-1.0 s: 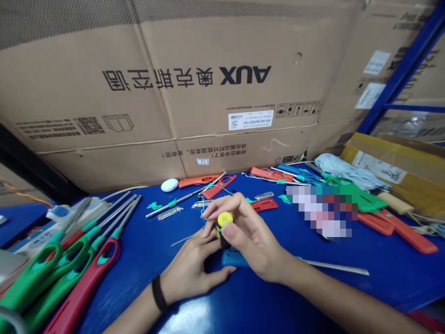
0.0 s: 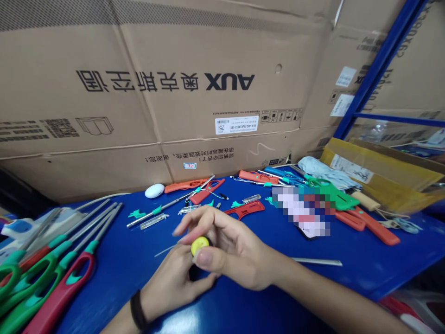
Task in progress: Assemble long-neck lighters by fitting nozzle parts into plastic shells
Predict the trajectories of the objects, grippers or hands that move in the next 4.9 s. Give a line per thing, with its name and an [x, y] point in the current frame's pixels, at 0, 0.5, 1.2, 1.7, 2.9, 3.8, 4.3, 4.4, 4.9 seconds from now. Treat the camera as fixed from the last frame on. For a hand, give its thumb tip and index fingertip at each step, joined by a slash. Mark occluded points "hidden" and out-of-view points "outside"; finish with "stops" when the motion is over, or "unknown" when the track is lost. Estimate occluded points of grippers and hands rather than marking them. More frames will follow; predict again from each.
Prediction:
yellow and black screwdriver: [200, 254] [208, 237] [209, 229] [200, 236] [207, 249] [194, 248] [206, 238] [210, 235] [203, 241]
blue long-neck lighter: [260, 266] [259, 268] [262, 265] [266, 268] [266, 276] [265, 278] [265, 275] [265, 276] [256, 272]
left hand: [212, 271]/[218, 260] [217, 271]/[224, 253] [217, 272]/[223, 252] [212, 258]/[221, 259] [223, 276]/[228, 256] [224, 274]/[227, 257] [225, 275]/[226, 248] [224, 275]/[226, 249] [225, 272]/[227, 252]
right hand: [197, 260]/[200, 250] [209, 217]/[191, 221] [196, 214]/[202, 226] [177, 238]/[188, 221] [179, 242]/[192, 233] [183, 247]/[163, 230] [165, 275]/[217, 228] [163, 260]/[224, 226] [203, 213]/[183, 228]

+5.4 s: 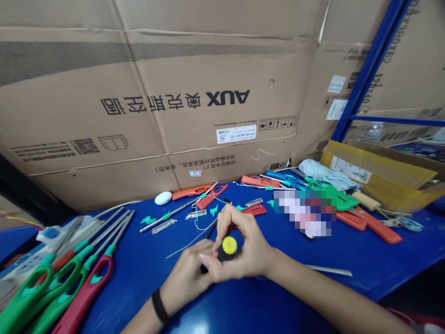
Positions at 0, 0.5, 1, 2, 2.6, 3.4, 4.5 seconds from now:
yellow and black screwdriver: [227, 252] [233, 243] [214, 247] [225, 239] [210, 251] [214, 247] [217, 245]
blue long-neck lighter: [275, 265] [277, 258] [274, 257] [251, 260] [253, 265] [262, 259] [259, 265]
left hand: [224, 262]/[222, 265] [230, 268]/[227, 264] [231, 270]/[227, 261] [231, 271]/[229, 260] [231, 272]/[233, 256] [228, 270]/[230, 253] [229, 271]/[227, 256]
right hand: [200, 269]/[223, 241] [206, 267]/[223, 256] [218, 232]/[203, 251] [209, 254]/[221, 238] [209, 237]/[201, 252] [205, 242]/[220, 246] [197, 249]/[221, 243]

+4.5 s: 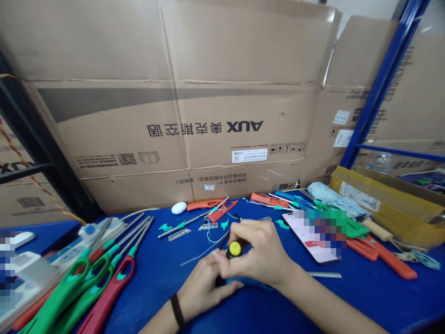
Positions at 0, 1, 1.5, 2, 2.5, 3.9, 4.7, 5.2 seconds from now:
yellow and black screwdriver: [234, 253] [292, 229] [315, 253] [286, 270] [281, 271] [307, 249] stops
blue long-neck lighter: [268, 283] [263, 278] [168, 234] [152, 243] [132, 255] stops
red lighter shell half: [222, 211] [222, 211] [222, 211] [222, 211] [222, 211] [224, 202] [227, 286] [237, 298]
red lighter shell half: [259, 231] [259, 231] [259, 231] [259, 231] [259, 231] [250, 232] [256, 221] [268, 241]
left hand: [240, 284]/[238, 270] [236, 296]/[240, 268] [172, 265]/[162, 264] unknown
right hand: [219, 254]/[238, 252] [277, 234]/[271, 229] [304, 243]/[300, 247] [272, 265]/[279, 273] [272, 270]/[275, 276] [252, 236]/[244, 232] [254, 231]/[246, 225] [259, 242]/[240, 235]

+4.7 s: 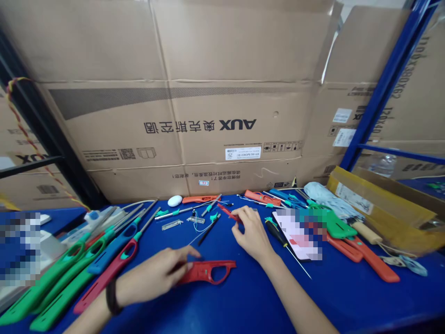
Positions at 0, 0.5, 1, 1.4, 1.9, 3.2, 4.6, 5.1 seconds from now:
red lighter shell half: [203, 272] [212, 282] stops
red lighter shell half: [232, 215] [247, 236] stops
black nozzle core with wires: [207, 234] [207, 234] [207, 234] [200, 220] [207, 253] [214, 227] [212, 236] [222, 232]
left hand: [191, 264]/[200, 259] [190, 220]/[193, 218] [196, 205]/[192, 213] [196, 191]/[200, 191] [212, 218]/[216, 215] [192, 211]/[194, 208] [206, 222]/[207, 231] [212, 196]/[212, 194]
right hand: [238, 225]/[230, 219] [243, 236]/[226, 229] [235, 234]/[225, 234] [226, 233]/[221, 228] [215, 244]/[211, 240] [220, 233]/[216, 228] [218, 238]/[219, 243] [220, 235]/[218, 235]

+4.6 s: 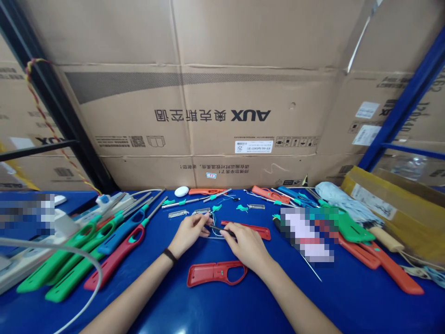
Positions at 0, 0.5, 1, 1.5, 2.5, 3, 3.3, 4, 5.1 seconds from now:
black nozzle core with wires: [218, 228] [228, 225] [225, 225] [225, 228] [223, 231] [228, 243] [229, 250] [239, 220] [243, 225]
metal tube with green collar: [218, 195] [221, 192] [223, 174] [194, 203] [195, 207] [189, 207] [191, 209] [194, 214] [200, 222]
left hand: [212, 213]/[213, 222] [219, 189]/[219, 187] [223, 169]/[221, 169] [189, 195]/[187, 199] [188, 201]/[191, 198] [182, 201]/[185, 201] [185, 200]/[187, 201] [205, 216]/[210, 204] [213, 220]/[213, 221]
right hand: [224, 230]/[225, 236] [226, 227]/[224, 227] [226, 226]/[225, 228] [227, 223]/[227, 228] [225, 225]/[226, 230] [228, 253]/[230, 242] [224, 257]/[226, 241] [230, 219]/[227, 222] [242, 204]/[234, 200]

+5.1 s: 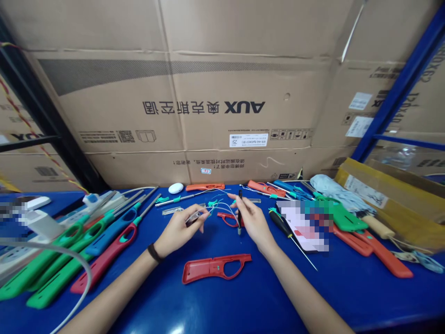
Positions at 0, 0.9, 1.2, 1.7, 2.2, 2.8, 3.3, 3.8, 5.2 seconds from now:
black nozzle core with wires: [239, 219] [216, 207] [205, 220] [204, 218] [207, 216] [217, 217] [216, 218] [214, 219] [213, 226]
metal tube with green collar: [194, 217] [169, 205] [167, 205] [170, 205] [176, 204] [188, 202] [191, 205] [186, 202] [191, 208]
left hand: [207, 215]/[208, 217] [161, 194]/[167, 188] [156, 194]/[154, 197] [160, 195]/[157, 197] [164, 194]/[165, 196] [180, 190]/[185, 195] [184, 192]/[191, 196] [178, 188]/[186, 193] [184, 192]/[193, 195]
right hand: [237, 198]/[230, 194] [227, 210]/[220, 208] [221, 219]/[214, 219] [220, 221]/[214, 220] [220, 220]/[216, 219] [217, 223]/[216, 211] [219, 222]/[217, 213] [219, 224]/[221, 211] [213, 228]/[214, 235]

